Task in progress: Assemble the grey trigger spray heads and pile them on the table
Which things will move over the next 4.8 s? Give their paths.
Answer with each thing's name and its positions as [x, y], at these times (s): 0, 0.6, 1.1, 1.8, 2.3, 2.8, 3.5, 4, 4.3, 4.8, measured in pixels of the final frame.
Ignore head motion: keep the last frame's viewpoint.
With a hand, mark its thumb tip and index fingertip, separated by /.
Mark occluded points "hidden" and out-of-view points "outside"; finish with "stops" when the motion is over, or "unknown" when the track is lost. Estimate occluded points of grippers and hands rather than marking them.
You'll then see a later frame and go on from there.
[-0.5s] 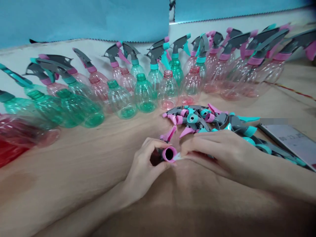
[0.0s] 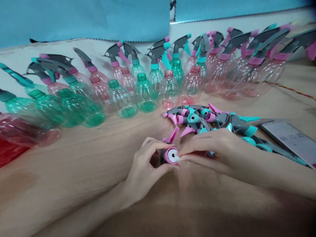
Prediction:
grey spray head with pink trigger: [167, 153] [166, 156] [166, 157] [165, 156] [166, 155] [167, 156] [167, 155] [165, 161] [133, 150] [106, 156]
white ring gasket: [173, 155] [173, 157] [172, 157] [170, 156] [170, 156] [171, 155] [154, 155] [143, 154] [136, 154] hidden
left hand: [177, 166]/[174, 151] [178, 167]/[173, 153] [176, 163]/[173, 152] [173, 162]/[171, 152] [176, 163]/[172, 151] [175, 162]/[174, 153] [170, 157]/[170, 152] [168, 163]/[168, 158] [139, 157]/[140, 145] [116, 172]/[115, 157]
right hand: [185, 158]/[183, 167] [183, 159]/[185, 159] [176, 159]/[173, 156] [173, 159]/[165, 150] [180, 156]/[171, 155] [182, 153]/[179, 157] [174, 154]/[172, 155] [173, 167]/[169, 165] [175, 167]/[166, 159] [196, 142]/[195, 135]

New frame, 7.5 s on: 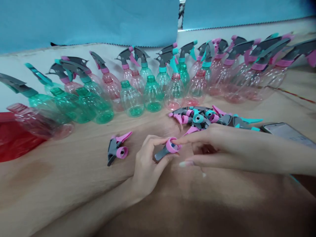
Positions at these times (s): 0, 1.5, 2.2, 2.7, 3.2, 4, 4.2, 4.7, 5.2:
grey spray head with pink trigger: [167, 149] [173, 152] [171, 148] [170, 149] [170, 148] [173, 153] [174, 153] [175, 155] [173, 153]
white ring gasket: [173, 145] [180, 152] [179, 137] [177, 147] [176, 146] [179, 152] stops
left hand: [173, 153]/[169, 143] [177, 158]/[174, 149] [178, 155]/[172, 142] [179, 154]/[172, 143] [179, 155]/[173, 143] [178, 156]/[176, 152] [181, 158]/[179, 151] [182, 161]/[181, 153] [182, 159]/[182, 148]
right hand: [187, 164]/[195, 170] [184, 154]/[186, 159] [185, 136]/[188, 142] [186, 152]/[182, 154] [185, 146]/[185, 151] [185, 154]/[185, 154] [184, 153]/[191, 155] [187, 157]/[198, 164] [193, 153]/[189, 160]

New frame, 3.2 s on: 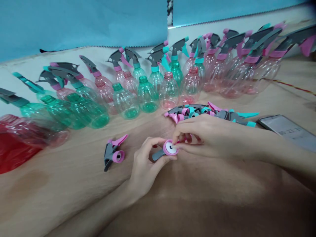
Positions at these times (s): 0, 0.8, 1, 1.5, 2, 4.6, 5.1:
grey spray head with pink trigger: [164, 151] [167, 155] [167, 156] [168, 158] [166, 155] [127, 146] [127, 146]
grey spray head with teal trigger: hidden [197, 119] [197, 119] [197, 119] [197, 119] [197, 119] [203, 122]
white ring gasket: [171, 147] [174, 153] [173, 152] [173, 153] [173, 153] hidden hidden
left hand: [175, 156]/[168, 145] [173, 158]/[171, 154] [177, 159]/[174, 152] [178, 163]/[176, 154] [178, 161]/[177, 150] [189, 134]/[183, 129] [200, 129]/[199, 128]
right hand: [179, 148]/[180, 152] [179, 156]/[180, 155] [179, 154]/[186, 156] [182, 158]/[193, 165] [188, 154]/[185, 161] [220, 127]/[211, 117] [220, 121]/[212, 113]

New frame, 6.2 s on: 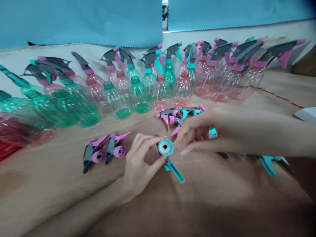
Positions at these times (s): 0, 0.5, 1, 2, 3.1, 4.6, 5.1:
white ring gasket: [165, 147] [163, 151] [162, 149] [164, 150] [161, 149] [171, 147] [167, 134]
left hand: [165, 152]/[165, 143] [165, 155]/[162, 145] [163, 154]/[162, 142] [160, 152]/[163, 145] [161, 156]/[159, 145] [163, 154]/[161, 149] [166, 156]/[163, 150]
right hand: [185, 150]/[184, 151] [181, 164]/[187, 171] [177, 183]/[181, 180] [167, 161]/[168, 162] [160, 182]/[165, 163] [164, 153]/[158, 147] [159, 140]/[182, 158]

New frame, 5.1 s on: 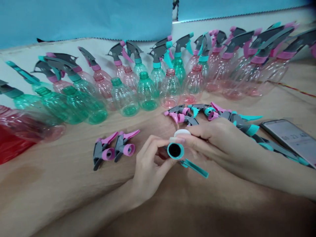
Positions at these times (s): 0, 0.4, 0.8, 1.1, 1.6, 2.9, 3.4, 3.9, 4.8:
grey spray head with teal trigger: [177, 154] [178, 155] [178, 156] [178, 155] [178, 156] [181, 160] [180, 161] [180, 156] [179, 154]
white ring gasket: [182, 134] [177, 151] [176, 152] [177, 152] [177, 152] [179, 155] [179, 154] [180, 152] hidden
left hand: [179, 156]/[175, 150] [181, 158]/[176, 152] [182, 158]/[178, 149] [182, 159]/[177, 150] [181, 159]/[177, 150] [182, 162]/[179, 150] [179, 159]/[178, 151] [177, 156]/[180, 144] [175, 153]/[178, 141]
right hand: [175, 140]/[199, 160] [175, 136]/[198, 151] [187, 154]/[179, 143] [187, 154]/[179, 142] [190, 149]/[186, 147] [193, 153]/[186, 151] [196, 159]/[184, 169] [194, 149]/[189, 151] [199, 148]/[188, 156]

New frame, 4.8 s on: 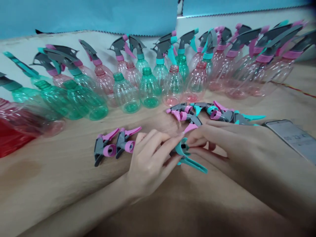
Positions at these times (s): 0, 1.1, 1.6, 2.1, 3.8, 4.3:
grey spray head with teal trigger: [182, 151] [113, 151] stops
grey spray head with teal trigger: hidden [237, 141] [226, 148] [179, 148] [180, 158] [178, 155]
left hand: [178, 150]/[181, 138] [175, 152]/[175, 139] [234, 165]/[233, 143] [188, 155]/[182, 142] [190, 162]/[190, 148] [186, 160]/[189, 144]
right hand: [204, 145]/[192, 153] [250, 152]/[242, 137] [233, 158]/[233, 143] [204, 145]/[202, 151] [198, 165]/[186, 182] [192, 154]/[190, 168]

